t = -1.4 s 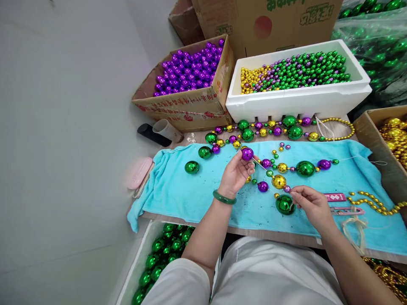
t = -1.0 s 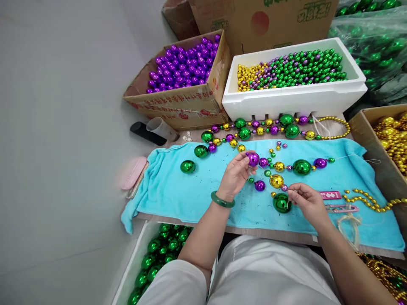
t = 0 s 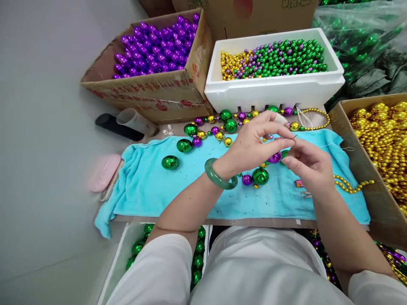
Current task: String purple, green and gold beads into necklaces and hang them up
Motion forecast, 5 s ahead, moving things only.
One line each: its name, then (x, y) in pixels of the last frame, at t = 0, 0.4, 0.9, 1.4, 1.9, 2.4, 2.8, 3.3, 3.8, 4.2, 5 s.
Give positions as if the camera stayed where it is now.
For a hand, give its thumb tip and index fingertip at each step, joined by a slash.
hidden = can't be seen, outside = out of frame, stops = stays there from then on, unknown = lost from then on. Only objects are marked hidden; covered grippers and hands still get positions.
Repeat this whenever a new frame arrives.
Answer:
long beading needle: (289, 140) (277, 122) (293, 115) (310, 108) (327, 101) (350, 114) (309, 129) (311, 131) (320, 126) (326, 128) (298, 137)
partly strung bead necklace: (262, 167) (265, 158) (265, 157) (262, 158) (246, 153) (249, 153) (249, 153) (250, 154) (250, 153) (235, 148) (232, 147)
medium purple bead: (274, 156) (274, 165) (295, 165) (323, 168) (282, 176) (273, 164) (257, 175) stops
left hand: (297, 142)/(292, 142) (281, 100)/(282, 102) (260, 191)/(262, 176) (216, 169)/(223, 170) (290, 191)/(290, 172) (234, 175)/(231, 171) (263, 169)/(266, 166) (278, 169)/(278, 172) (269, 164)/(269, 168) (262, 161)/(260, 165) (264, 181)/(261, 173)
right hand: (281, 159)/(282, 141) (278, 159)/(277, 162) (321, 146)/(321, 150) (350, 153)/(350, 156) (301, 152)/(299, 157) (320, 148)/(319, 152) (295, 159)/(293, 161) (293, 161)/(292, 163) (298, 163)/(298, 165) (301, 160)/(300, 163) (295, 166)/(292, 167)

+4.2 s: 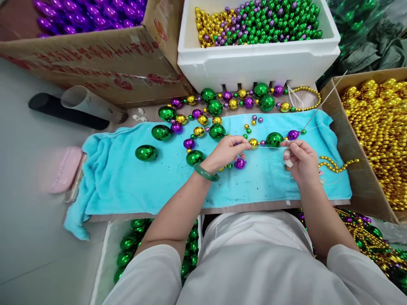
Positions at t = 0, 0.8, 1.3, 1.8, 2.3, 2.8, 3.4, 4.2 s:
long beading needle: (320, 107) (289, 118) (287, 120) (286, 121) (264, 138) (255, 143) (256, 147) (234, 152)
large green bead: (146, 152) (146, 152) (146, 152) (146, 152) (146, 152) (146, 152) (146, 152) (169, 149)
small gold bead: hidden hidden hidden hidden (245, 116) (235, 119) (257, 137) (251, 167)
left hand: (251, 147)/(248, 151) (253, 167)/(250, 160) (238, 170)/(234, 166) (246, 124)/(248, 124) (243, 115)/(247, 112) (232, 116)/(231, 114) (238, 132)/(221, 107) (177, 152)/(173, 139)
right hand: (292, 143)/(291, 147) (285, 150)/(283, 152) (332, 145)/(332, 145) (288, 153)/(286, 149) (281, 160)/(278, 160) (272, 162)/(269, 163) (271, 161)/(269, 160) (257, 173)/(255, 173)

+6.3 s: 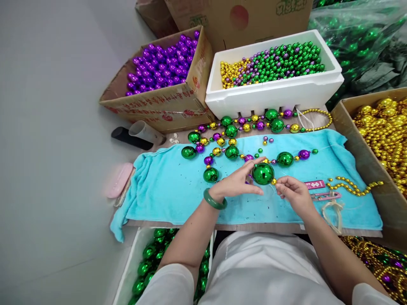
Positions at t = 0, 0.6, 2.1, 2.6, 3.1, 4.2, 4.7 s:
long beading needle: (267, 176) (283, 149) (267, 163) (260, 148) (275, 142) (267, 157) (268, 161)
large green bead: (263, 174) (290, 161) (271, 168) (268, 179) (277, 183) stops
medium gold bead: (232, 141) (232, 141) (232, 141) (232, 141) hidden (240, 131) (244, 138)
small gold bead: (274, 181) (297, 172) (276, 177) (271, 179) (266, 181) stops
small light purple bead: (265, 138) hidden (263, 157) (268, 171) hidden (285, 177) (285, 177)
left hand: (262, 192)/(268, 159) (266, 136)/(269, 135) (263, 152)/(261, 155) (259, 143)/(258, 146) (237, 139)/(235, 139) (237, 132)/(242, 124) (259, 153)/(252, 123)
right hand: (276, 184)/(277, 187) (298, 177)/(298, 178) (277, 182)/(277, 180) (270, 174)/(269, 173) (282, 172)/(281, 170) (285, 177)/(282, 176) (281, 176)/(280, 178)

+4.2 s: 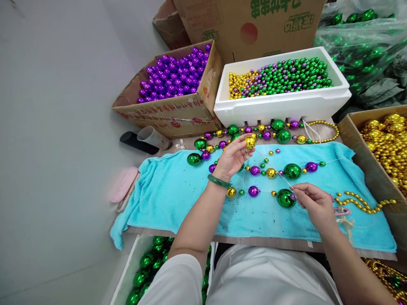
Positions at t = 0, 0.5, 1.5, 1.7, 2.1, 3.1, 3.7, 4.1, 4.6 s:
long beading needle: (275, 169) (276, 173) (283, 172) (288, 163) (286, 158) (276, 162) (279, 166) (288, 163) (273, 166)
medium gold bead: (250, 142) (255, 151) (270, 153) (296, 177) (297, 175) (291, 180) (290, 179) (299, 179) (287, 182)
small green bead: hidden hidden hidden (265, 164) (263, 158) (257, 141) (272, 156) (275, 163) (279, 173)
left hand: (247, 143)/(252, 135) (269, 166)/(262, 136) (277, 157)/(280, 154) (279, 169)/(281, 160) (267, 168)/(266, 167) (255, 142)/(260, 137) (272, 158)/(273, 154) (230, 147)/(232, 145) (214, 155)/(213, 152)
right hand: (294, 190)/(291, 190) (290, 189)/(289, 191) (296, 188)/(294, 189) (301, 186)/(298, 186) (303, 186)/(301, 186) (297, 189)/(296, 190) (296, 188)/(294, 190) (303, 189)/(303, 189) (293, 190)/(292, 192)

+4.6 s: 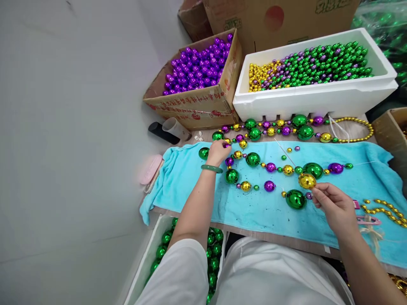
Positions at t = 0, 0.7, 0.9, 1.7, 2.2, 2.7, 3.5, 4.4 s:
long beading needle: (293, 163) (274, 171) (275, 171) (280, 171) (289, 172) (286, 158) (353, 128) outside
medium purple bead: (226, 145) (254, 150) (253, 150) (262, 154) (282, 164) (289, 166) (315, 186) (325, 191)
medium gold bead: (307, 180) (294, 189) (294, 189) (297, 187) (298, 184) (296, 183) (308, 194) (298, 193)
small light purple bead: (308, 196) (308, 196) (308, 196) (308, 196) hidden hidden hidden (279, 191)
small green bead: (298, 170) (283, 178) (284, 179) (287, 176) (290, 174) (293, 176) hidden (312, 192)
left hand: (230, 147)/(229, 145) (249, 149)/(253, 148) (250, 150)/(248, 147) (269, 160)/(258, 149) (283, 169)/(271, 153) (290, 156)/(289, 158) (334, 176)/(334, 158) (276, 197)/(278, 193)
right hand: (313, 190)/(312, 191) (302, 198)/(301, 201) (303, 198)/(301, 201) (305, 198)/(303, 200) (306, 197)/(304, 198) (310, 192)/(307, 189) (330, 178)/(326, 177) outside

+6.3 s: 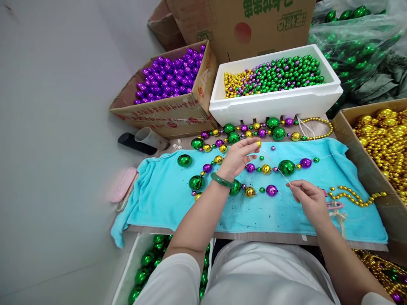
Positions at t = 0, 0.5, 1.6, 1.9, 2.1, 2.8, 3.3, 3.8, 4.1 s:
long beading needle: (277, 166) (281, 154) (255, 177) (257, 177) (258, 176) (259, 177) (265, 178) (268, 177) (269, 177)
large green bead: (184, 160) (185, 163) (224, 162) (223, 160) (224, 160) (227, 161) (244, 167) (247, 164) (249, 163)
small gold bead: (259, 144) (297, 179) (276, 193) (278, 191) (279, 192) (279, 190) (279, 188) stops
left hand: (260, 146)/(261, 142) (185, 155)/(183, 152) (218, 157)/(228, 156) (220, 159)/(223, 155) (220, 157)/(225, 155) (227, 162)/(228, 155) (252, 177)/(243, 157) (255, 173)/(245, 155) (253, 171)/(247, 153)
right hand: (289, 186)/(286, 187) (297, 186)/(297, 185) (282, 200)/(279, 202) (284, 199)/(282, 200) (285, 199)/(282, 200) (284, 198)/(282, 199) (284, 194)/(282, 196) (283, 190)/(284, 193) (283, 190)/(283, 194)

